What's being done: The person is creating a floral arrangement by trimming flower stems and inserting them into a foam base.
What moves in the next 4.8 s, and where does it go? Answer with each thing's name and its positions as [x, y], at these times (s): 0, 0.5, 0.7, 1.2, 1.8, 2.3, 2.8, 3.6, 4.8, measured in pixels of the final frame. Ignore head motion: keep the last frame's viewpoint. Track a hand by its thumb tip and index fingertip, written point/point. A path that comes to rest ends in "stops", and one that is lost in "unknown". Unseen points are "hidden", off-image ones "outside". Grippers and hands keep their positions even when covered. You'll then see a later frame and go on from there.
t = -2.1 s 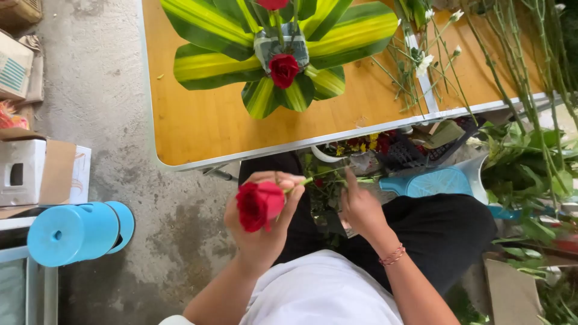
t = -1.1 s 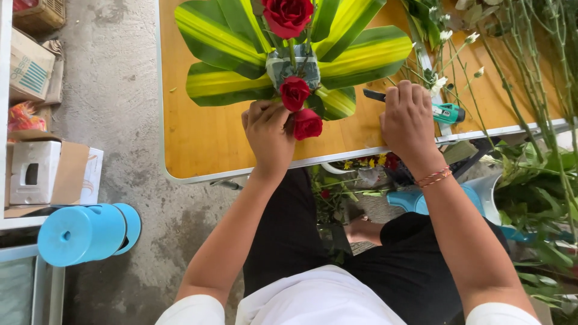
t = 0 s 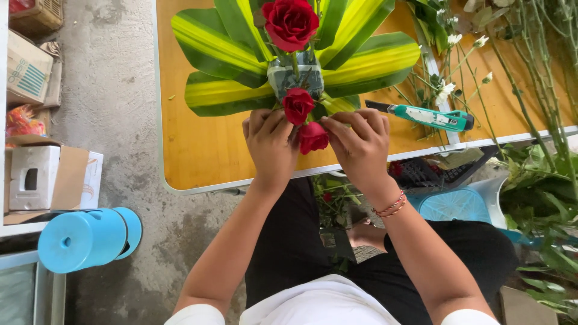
short-stemmed red rose: [312, 137] [313, 137] [311, 136] [308, 137] [308, 137] [304, 136] [303, 133] [301, 130] [308, 129]
left hand: [304, 118]/[300, 117] [304, 114]/[299, 114] [303, 112]/[299, 113] [284, 107]/[281, 89] [283, 103]/[284, 85] [280, 103]/[283, 86] [282, 103]/[283, 86] [283, 103]/[284, 87] [312, 139]/[291, 119]
right hand: [330, 123]/[321, 119] [315, 143]/[306, 115] [319, 132]/[304, 120] [317, 134]/[308, 127] [316, 139]/[308, 130] [312, 135]/[306, 128] [311, 132]/[305, 124] [310, 127]/[305, 124] [354, 182]/[354, 174]

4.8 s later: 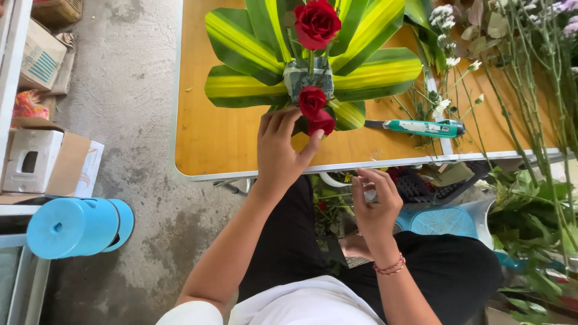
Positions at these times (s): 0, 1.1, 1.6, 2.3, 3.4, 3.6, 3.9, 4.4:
left hand: [323, 131]/[306, 111] [296, 98]/[295, 87] [297, 97]/[295, 86] [296, 98]/[296, 86] [295, 99]/[297, 87] [295, 99]/[296, 87] [288, 104]/[289, 87] [309, 120]/[300, 103]
right hand: [358, 176]/[359, 168] [331, 103]/[334, 107] [319, 104]/[328, 112] [329, 100]/[333, 104] [331, 96]/[331, 104] [332, 100]/[329, 112] [358, 136]/[349, 141] [348, 231]/[346, 234]

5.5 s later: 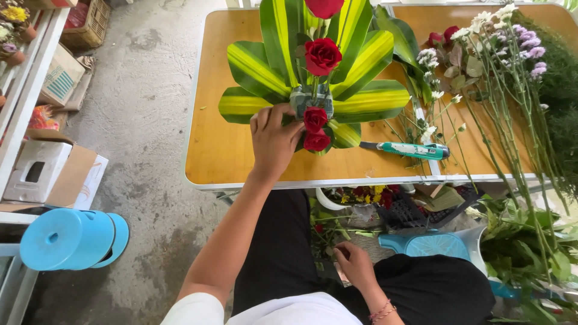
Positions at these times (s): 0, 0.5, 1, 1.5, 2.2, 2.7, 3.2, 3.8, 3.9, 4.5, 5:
left hand: [305, 123]/[301, 128] [311, 124]/[298, 134] [300, 122]/[294, 135] [312, 134]/[306, 134] [314, 136]/[312, 134] [314, 131]/[310, 135] [311, 126]/[308, 129] [304, 125]/[307, 125] [300, 126]/[307, 127] [307, 128]/[306, 126] [294, 130]/[297, 125]
right hand: [335, 250]/[334, 250] [333, 252]/[333, 251] [332, 253]/[332, 253] [332, 252]/[332, 252] [350, 216]/[350, 212] [334, 175]/[333, 169] [333, 162]/[335, 152] [318, 140]/[322, 126] [318, 141]/[323, 126] [318, 152]/[328, 136] [332, 175]/[341, 160]

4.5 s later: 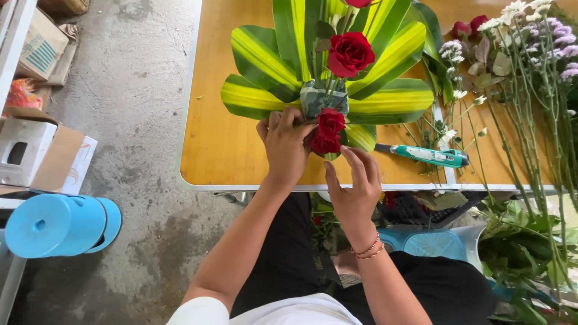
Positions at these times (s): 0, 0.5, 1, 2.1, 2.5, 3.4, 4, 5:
left hand: [315, 128]/[315, 127] [303, 134]/[307, 128] [324, 147]/[314, 127] [314, 125]/[301, 131] [315, 126]/[299, 128] [309, 119]/[301, 128] [307, 116]/[299, 129] [263, 199]/[276, 197]
right hand: [329, 160]/[342, 144] [342, 185]/[354, 171] [318, 243]/[319, 230] [319, 240]/[317, 231] [317, 239]/[315, 232] [313, 240]/[311, 236] [313, 242]/[310, 237] [394, 225]/[391, 225]

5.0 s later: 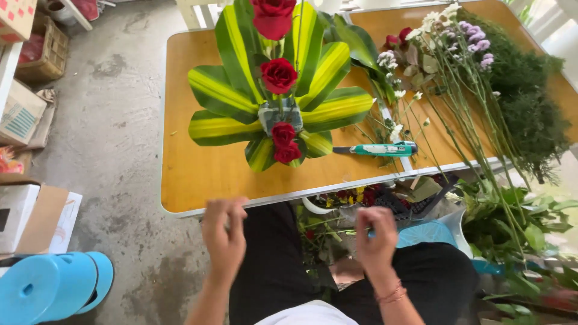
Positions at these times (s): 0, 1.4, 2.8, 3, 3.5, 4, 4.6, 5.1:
branched white chrysanthemum spray: [462, 95] [462, 95] [510, 40] [431, 87] [291, 70] [303, 175] [257, 158] [286, 151]
left hand: [233, 206]/[246, 204] [301, 259]/[304, 255] [313, 256]/[317, 253] [351, 244]/[354, 242] [342, 188]/[327, 181] [304, 201]/[301, 195] [292, 205]/[291, 207] [293, 210]/[293, 205]
right hand: [361, 214]/[358, 214] [434, 115]/[430, 123] [504, 173]/[496, 176] [463, 234]/[455, 218] [352, 211]/[341, 209] [318, 211]/[317, 206] [317, 212]/[314, 214] [324, 197]/[318, 197]

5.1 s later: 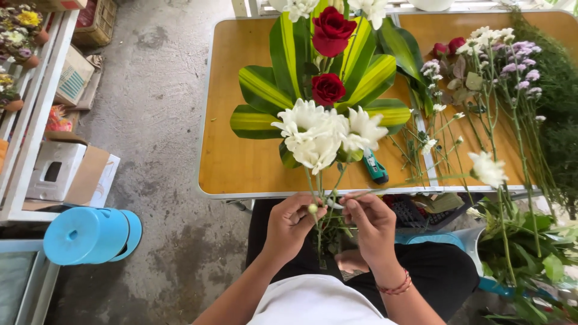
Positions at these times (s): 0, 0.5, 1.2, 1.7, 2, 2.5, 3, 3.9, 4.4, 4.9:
branched white chrysanthemum spray: [323, 158] [334, 164] [301, 188] [334, 124] [298, 139] [302, 162] [468, 83] [452, 132] stops
single white chrysanthemum stem: hidden hidden hidden hidden hidden [228, 131] [155, 135] [230, 165] [286, 156] [224, 125]
left hand: [322, 213]/[322, 208] [332, 209]/[332, 211] [323, 225]/[326, 219] [354, 199]/[358, 199] [327, 200]/[331, 194] [312, 198]/[312, 200] [281, 180]/[286, 182] [295, 184]/[296, 185] [313, 207]/[314, 205] [286, 183]/[286, 174]
right hand: [351, 204]/[345, 203] [344, 199]/[343, 198] [332, 211]/[328, 215] [405, 201]/[397, 204] [356, 216]/[351, 221] [349, 214]/[345, 218] [463, 176]/[455, 176] [364, 190]/[355, 178] [315, 214]/[306, 217] [375, 157]/[376, 159]

